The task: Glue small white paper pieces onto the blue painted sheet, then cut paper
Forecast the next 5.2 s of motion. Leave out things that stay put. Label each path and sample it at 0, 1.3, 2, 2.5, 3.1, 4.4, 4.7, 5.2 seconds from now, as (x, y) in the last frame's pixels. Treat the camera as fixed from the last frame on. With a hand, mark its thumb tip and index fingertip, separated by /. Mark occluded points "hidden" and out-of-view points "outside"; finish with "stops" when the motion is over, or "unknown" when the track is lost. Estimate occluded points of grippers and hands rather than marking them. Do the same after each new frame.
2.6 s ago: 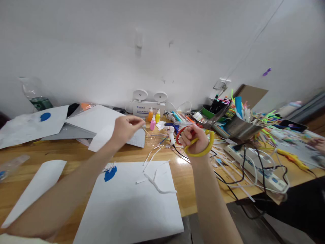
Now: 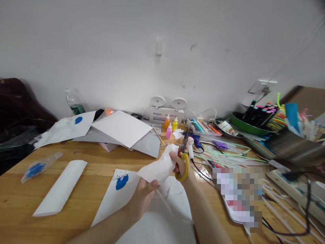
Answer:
red and yellow scissors: (183, 155) (171, 149) (165, 155) (164, 157) (180, 158) (163, 171) (165, 171) (166, 169)
white tissue sheet: (159, 167) (136, 124) (151, 132) (152, 134) (153, 135) (145, 134) (148, 136) (151, 138)
left hand: (159, 178)/(162, 164) (128, 124)/(129, 117) (145, 134)/(164, 138) unknown
right hand: (170, 152)/(176, 160) (166, 156)/(170, 148) (161, 159)/(163, 156) (157, 163)/(163, 157) (169, 155)/(168, 148) (151, 168)/(153, 166) (156, 169)/(158, 169) (158, 171)/(160, 172)

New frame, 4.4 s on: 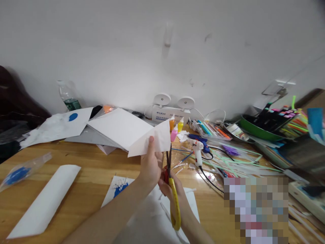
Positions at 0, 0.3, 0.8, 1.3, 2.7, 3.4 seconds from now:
white tissue sheet: (153, 140) (157, 143) stops
left hand: (152, 137)/(157, 133) (158, 139)/(160, 135) (162, 141)/(164, 136) (162, 140)/(163, 132) (161, 140)/(162, 132) (162, 139)/(165, 132)
right hand: (158, 180)/(159, 177) (163, 181)/(165, 181) (165, 184)/(169, 186) (165, 183)/(166, 184) (175, 178)/(166, 189) (174, 176)/(162, 184)

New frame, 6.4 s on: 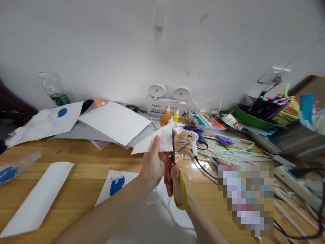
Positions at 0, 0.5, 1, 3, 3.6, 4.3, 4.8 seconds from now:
red and yellow scissors: (175, 169) (177, 169) (177, 169) (181, 167) (181, 167) (184, 166) (191, 165)
white tissue sheet: (157, 140) hidden hidden (165, 142) (165, 142) (168, 144) (177, 141)
right hand: (175, 167)/(168, 181) (179, 166)/(167, 177) (177, 169)/(170, 187) (183, 165)/(175, 183) (182, 164)/(175, 180) (187, 161)/(175, 176) (182, 154)/(178, 176)

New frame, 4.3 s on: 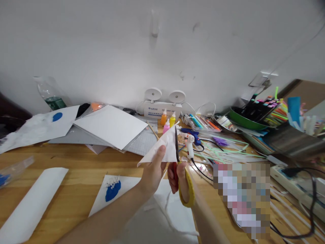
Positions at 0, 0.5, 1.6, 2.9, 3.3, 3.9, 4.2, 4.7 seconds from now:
red and yellow scissors: (180, 169) (186, 168) (195, 161) (179, 169) (175, 167) (172, 170) (167, 173) (171, 172)
white tissue sheet: (164, 147) (172, 144) (194, 139) (157, 140) (149, 134) (138, 127) (137, 127) (146, 133)
left hand: (166, 146)/(176, 151) (172, 149)/(175, 149) (162, 149)/(163, 150) (155, 137)/(153, 123) (148, 133)/(146, 118) (139, 127)/(134, 111) (138, 126)/(132, 110) (147, 132)/(143, 116)
right hand: (182, 164)/(171, 179) (177, 158)/(174, 179) (189, 151)/(184, 171) (180, 166)/(168, 178) (173, 162)/(161, 168) (172, 169)/(159, 165) (170, 170)/(155, 175) (180, 167)/(158, 176)

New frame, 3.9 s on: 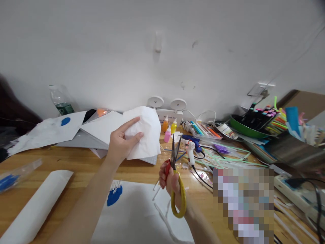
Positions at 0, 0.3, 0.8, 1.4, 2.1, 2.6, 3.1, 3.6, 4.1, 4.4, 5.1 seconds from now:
red and yellow scissors: (174, 175) (169, 178) (172, 177) (176, 172) (170, 180) (181, 173) (181, 174) (179, 173) stops
white tissue sheet: (142, 133) (141, 133) (150, 139) (145, 134) (146, 138) (160, 146) (161, 147) (158, 146) stops
left hand: (143, 133)/(139, 118) (142, 132)/(137, 117) (150, 137)/(147, 122) (146, 133)/(141, 118) (145, 132)/(142, 120) (161, 144)/(157, 129) (161, 146)/(159, 131) (157, 146)/(158, 128) stops
right hand: (173, 174)/(161, 170) (172, 174)/(157, 179) (181, 172)/(160, 180) (181, 164)/(165, 175) (181, 172)/(162, 189) (189, 167)/(167, 175) (188, 168)/(167, 178) (184, 167)/(168, 180) stops

